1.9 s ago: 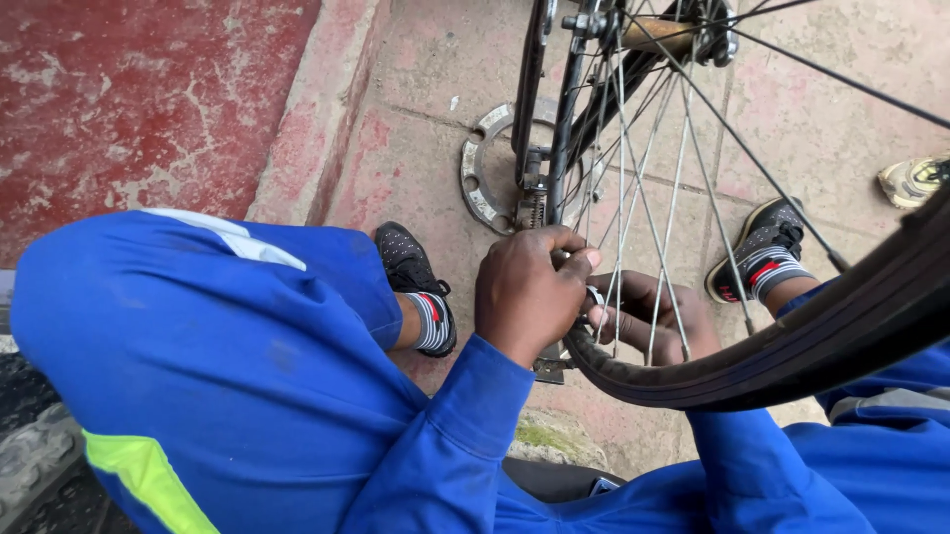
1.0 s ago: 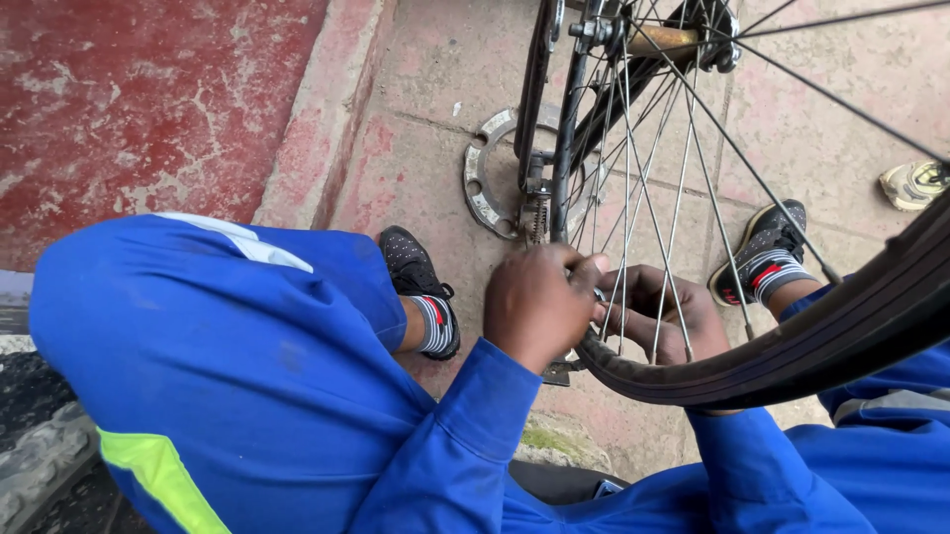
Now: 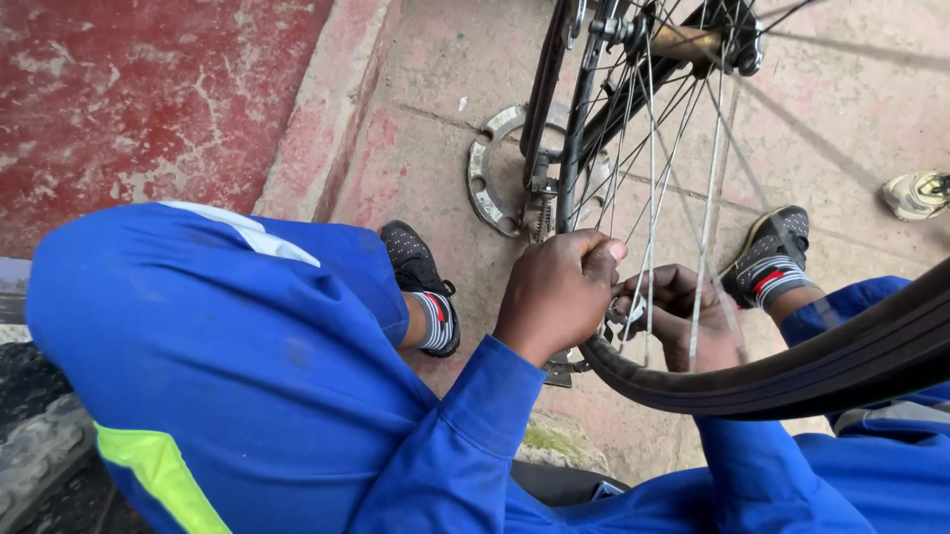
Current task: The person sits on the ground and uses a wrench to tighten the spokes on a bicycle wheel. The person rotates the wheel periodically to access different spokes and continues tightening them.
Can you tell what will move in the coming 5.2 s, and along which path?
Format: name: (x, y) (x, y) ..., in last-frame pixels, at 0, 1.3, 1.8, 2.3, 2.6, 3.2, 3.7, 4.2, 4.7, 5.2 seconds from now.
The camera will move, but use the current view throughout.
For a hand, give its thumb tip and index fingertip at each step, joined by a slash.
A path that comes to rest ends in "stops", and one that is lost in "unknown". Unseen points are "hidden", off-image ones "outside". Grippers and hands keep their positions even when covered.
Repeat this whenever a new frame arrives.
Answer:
black spoked bicycle wheel: (686, 44) (689, 36) (708, 31) (702, 40) (698, 34) (681, 34) (682, 37) (700, 39) (692, 42) (688, 46)
small round metal spoke wrench: (629, 313) (612, 295) (612, 297) (611, 299) (610, 300) (603, 301) (609, 299) (612, 304) (615, 307) (621, 319)
left hand: (611, 248)/(619, 260) (628, 246)/(627, 251) (638, 251)/(644, 249) (639, 296)/(630, 278) (627, 304)/(620, 288) (610, 295)/(605, 283) (608, 288)/(604, 278) (628, 244)/(605, 261) (613, 248)/(618, 253) (611, 251)/(613, 254)
right hand: (622, 301)/(634, 287) (619, 303)/(623, 293) (610, 313)/(610, 301) (606, 317)/(601, 296) (617, 319)/(616, 308) (607, 318)/(597, 304) (623, 309)/(617, 297) (614, 321)/(617, 304) (608, 322)/(626, 294) (625, 316)/(620, 304)

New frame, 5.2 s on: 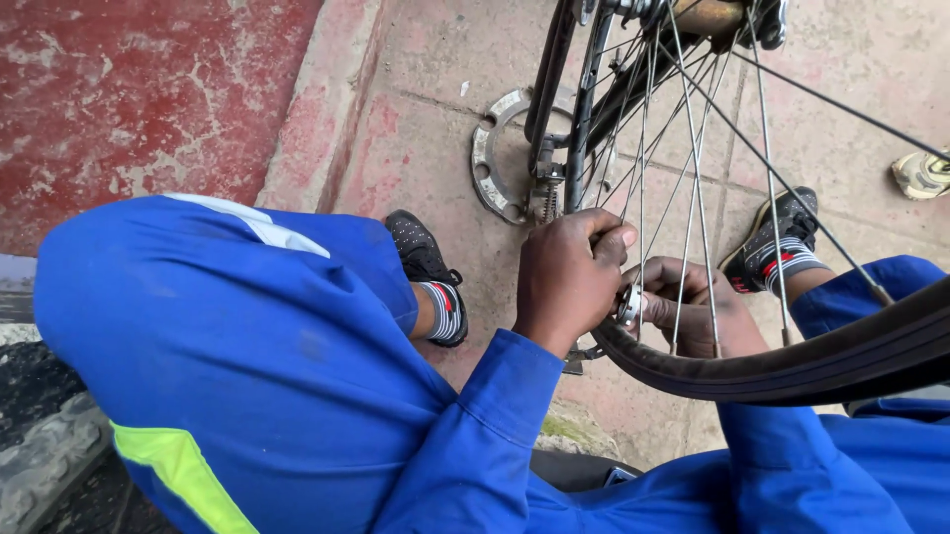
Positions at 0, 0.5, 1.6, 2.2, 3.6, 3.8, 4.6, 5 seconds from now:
left hand: (623, 235)/(625, 238) (622, 231)/(626, 239) (648, 251)/(643, 244) (643, 248)/(641, 245) (635, 241)/(614, 270) (632, 241)/(593, 258) (627, 246)/(621, 263) (633, 252)/(627, 263)
right hand: (635, 302)/(630, 289) (643, 296)/(648, 285) (632, 296)/(649, 285) (630, 298)/(637, 289) (606, 309)/(620, 292) (623, 307)/(619, 283) (607, 313)/(630, 305) (622, 309)/(629, 293)

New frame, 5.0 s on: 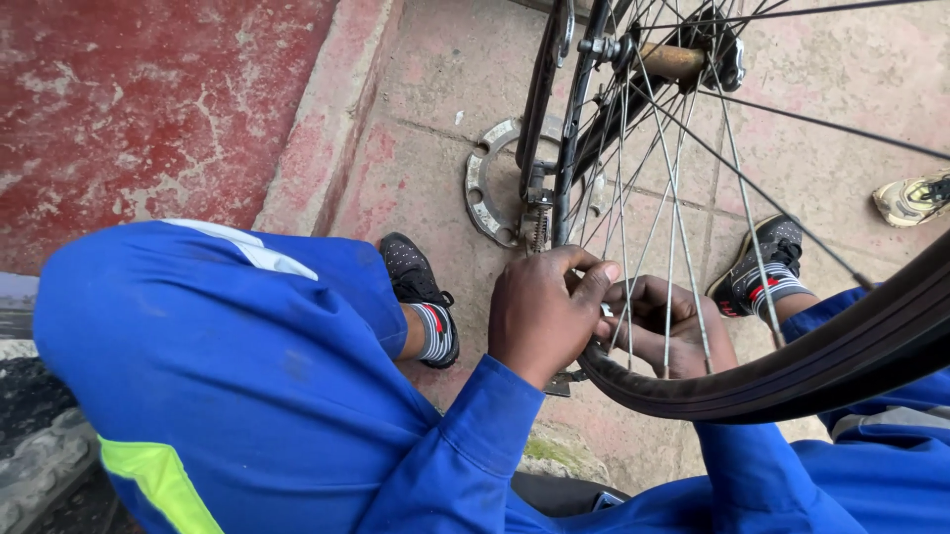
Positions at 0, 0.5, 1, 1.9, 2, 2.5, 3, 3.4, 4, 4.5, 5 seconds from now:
left hand: (607, 271)/(604, 281) (609, 274)/(595, 297) (618, 255)/(599, 269) (598, 266)/(611, 250) (597, 271)/(611, 256) (601, 270)/(611, 257) (601, 273)/(613, 261) (600, 274)/(596, 290) (603, 270)/(585, 278) (599, 287)/(592, 298) (582, 268)/(585, 283)
right hand: (602, 326)/(609, 310) (602, 312)/(607, 305) (597, 309)/(601, 302) (609, 304)/(610, 287) (612, 308)/(609, 292) (616, 304)/(616, 287) (599, 316)/(613, 300) (616, 311)/(619, 284) (600, 313)/(624, 285) (599, 312)/(618, 303) (593, 326)/(597, 309)

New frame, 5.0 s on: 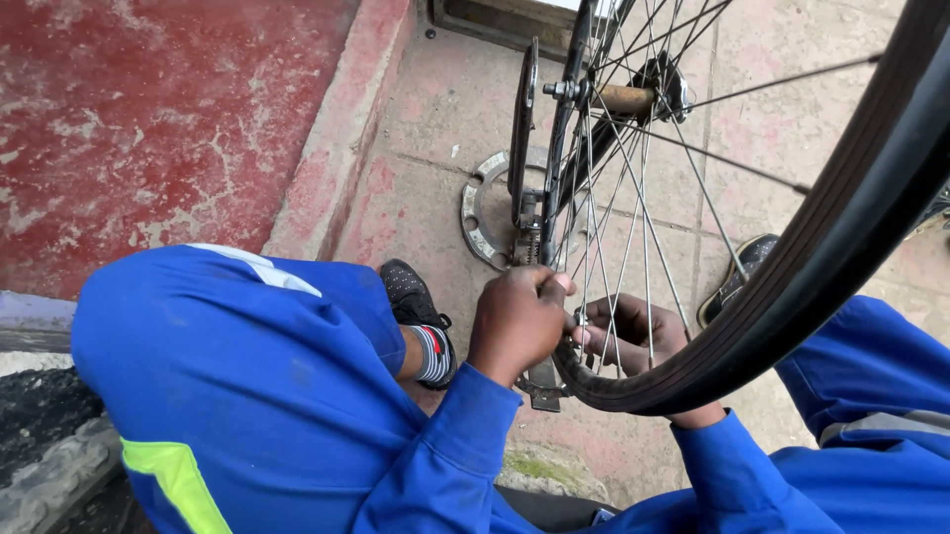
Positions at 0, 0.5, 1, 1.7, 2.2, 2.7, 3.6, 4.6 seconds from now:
left hand: (564, 280)/(570, 294) (582, 267)/(572, 290) (578, 274)/(578, 303) (562, 271)/(566, 272) (565, 283)/(564, 292) (556, 276)/(554, 281) (575, 285)/(575, 288) (578, 281)/(570, 292)
right hand: (578, 334)/(582, 318) (607, 330)/(599, 312) (588, 321)/(588, 311) (573, 333)/(581, 325) (585, 335)/(596, 300) (587, 325)/(589, 319) (582, 324)/(586, 315) (583, 322)/(581, 326)

